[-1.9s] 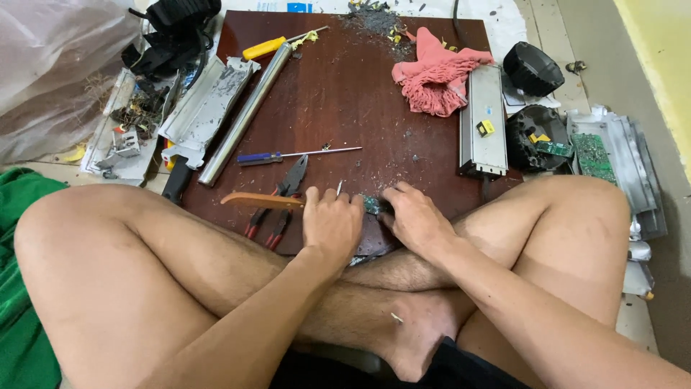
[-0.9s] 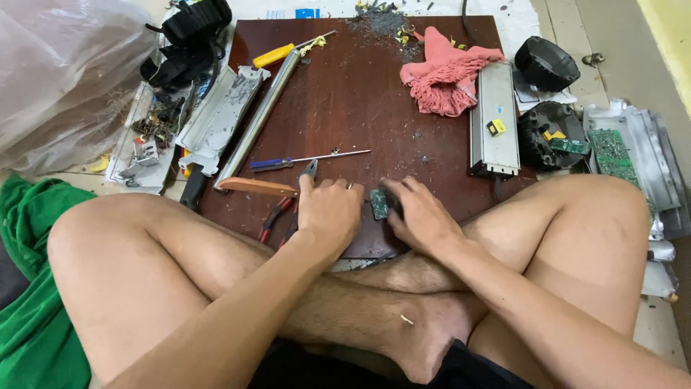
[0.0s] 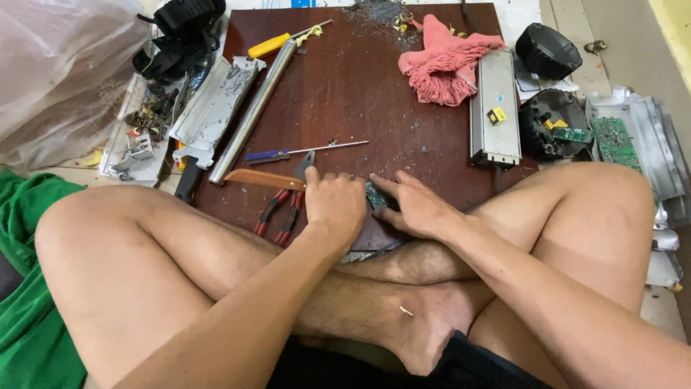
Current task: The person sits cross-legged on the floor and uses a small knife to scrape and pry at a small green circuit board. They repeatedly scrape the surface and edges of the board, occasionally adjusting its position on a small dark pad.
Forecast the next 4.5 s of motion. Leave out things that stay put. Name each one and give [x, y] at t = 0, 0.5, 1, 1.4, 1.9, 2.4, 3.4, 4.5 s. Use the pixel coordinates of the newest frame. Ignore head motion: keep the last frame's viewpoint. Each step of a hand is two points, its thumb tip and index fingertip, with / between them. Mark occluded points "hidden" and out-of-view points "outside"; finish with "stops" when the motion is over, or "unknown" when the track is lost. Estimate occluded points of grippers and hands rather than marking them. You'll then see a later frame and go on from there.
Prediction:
wooden-handled knife: [297, 185] [303, 184] [302, 187] [299, 209] [300, 211] [301, 194] [305, 218] [299, 214]
left hand: [349, 191]/[354, 194] [355, 200]/[360, 200] [351, 192]/[356, 194] [351, 200]/[357, 203] [348, 196]/[355, 204] [354, 193]/[359, 198] [358, 209]/[358, 214] [357, 208]/[350, 208]

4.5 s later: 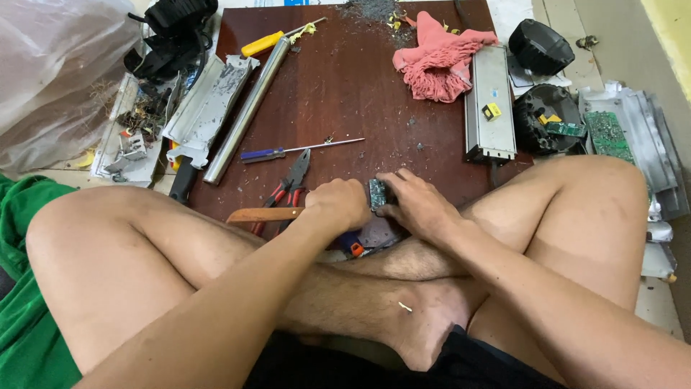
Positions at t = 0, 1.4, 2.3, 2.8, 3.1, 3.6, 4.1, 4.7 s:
wooden-handled knife: [296, 213] [295, 222] [320, 193] [308, 201] [296, 217] [301, 220] [283, 210] [284, 209]
left hand: [354, 206]/[347, 206] [374, 208]/[363, 207] [377, 205]/[377, 207] [361, 208]/[358, 206] [361, 207]/[358, 208] [371, 209]/[359, 209] [341, 211]/[342, 209] [345, 205]/[343, 206]
right hand: [383, 213]/[381, 178] [391, 212]/[380, 182] [404, 211]/[383, 178] [394, 209]/[386, 182] [393, 209]/[384, 180] [392, 209]/[380, 175] [380, 208]/[384, 181] [399, 197]/[385, 181]

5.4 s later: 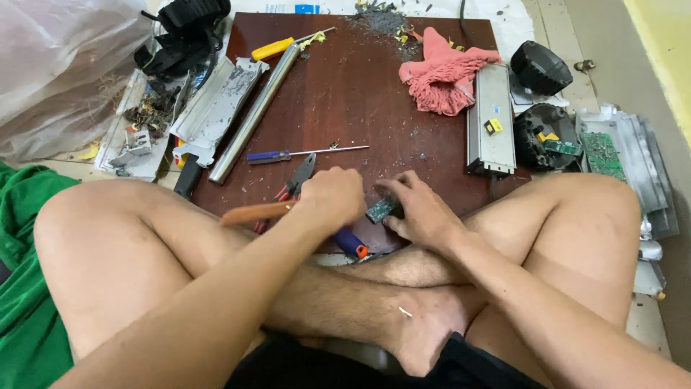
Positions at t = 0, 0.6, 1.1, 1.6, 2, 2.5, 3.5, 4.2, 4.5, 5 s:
wooden-handled knife: [289, 207] [336, 261] [341, 265] [364, 273] [341, 272] [339, 269] hidden [300, 261] [283, 269] hidden
left hand: [348, 194]/[345, 200] [368, 225]/[369, 234] [371, 215]/[375, 227] [378, 223]/[382, 231] [371, 222]/[375, 238] [371, 223]/[374, 240] [355, 233]/[354, 232] [361, 230]/[362, 228] [357, 233]/[358, 233] [364, 229]/[354, 231]
right hand: [389, 223]/[379, 187] [388, 214]/[386, 203] [386, 219]/[384, 206] [388, 219]/[388, 210] [393, 216]/[386, 206] [391, 212]/[379, 204] [395, 208]/[382, 208] [395, 211]/[382, 208] [395, 213]/[381, 210] [392, 216]/[382, 209]

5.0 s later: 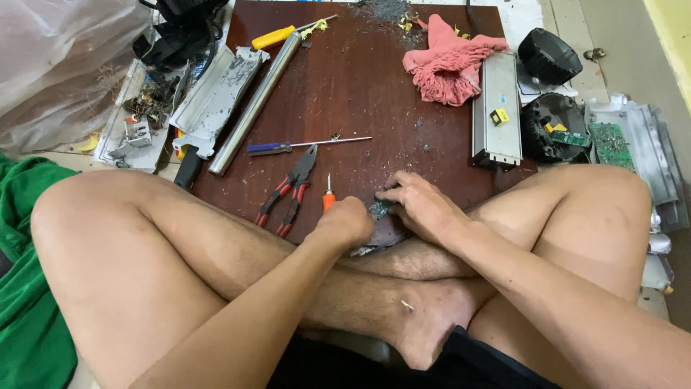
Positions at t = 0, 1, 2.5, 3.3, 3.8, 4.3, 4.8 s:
left hand: [364, 223]/[354, 226] [369, 218]/[369, 240] [367, 213]/[361, 218] [371, 217]/[355, 218] [358, 203]/[357, 207] [357, 221]/[362, 240] [369, 212]/[374, 227]

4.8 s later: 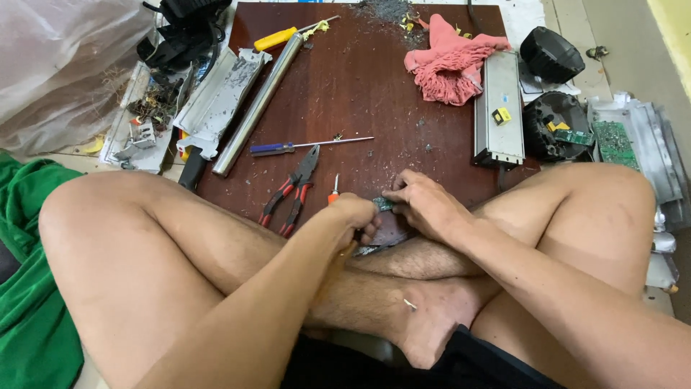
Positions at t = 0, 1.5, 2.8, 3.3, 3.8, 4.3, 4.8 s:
left hand: [372, 212]/[377, 227] [361, 215]/[355, 218] [383, 223]/[372, 228] [382, 225]/[378, 243] [383, 226]/[380, 245] [382, 221]/[385, 241] [383, 220]/[384, 242]
right hand: [397, 210]/[386, 200] [396, 214]/[386, 207] [392, 216]/[391, 200] [392, 214]/[390, 201] [393, 214]/[391, 200] [393, 214]/[390, 201] [395, 220]/[396, 213]

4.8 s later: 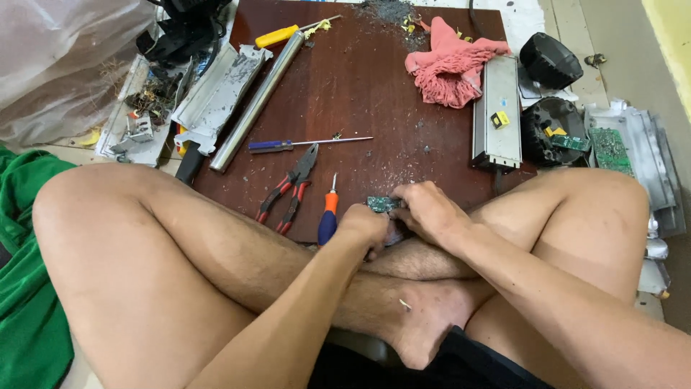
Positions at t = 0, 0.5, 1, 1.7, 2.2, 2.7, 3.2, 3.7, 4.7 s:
left hand: [381, 219]/[382, 241] [380, 217]/[386, 234] [371, 237]/[368, 245] [374, 213]/[360, 215] [380, 224]/[375, 231] [379, 210]/[382, 224] [380, 212]/[383, 227] [370, 212]/[360, 210] [368, 209]/[356, 208]

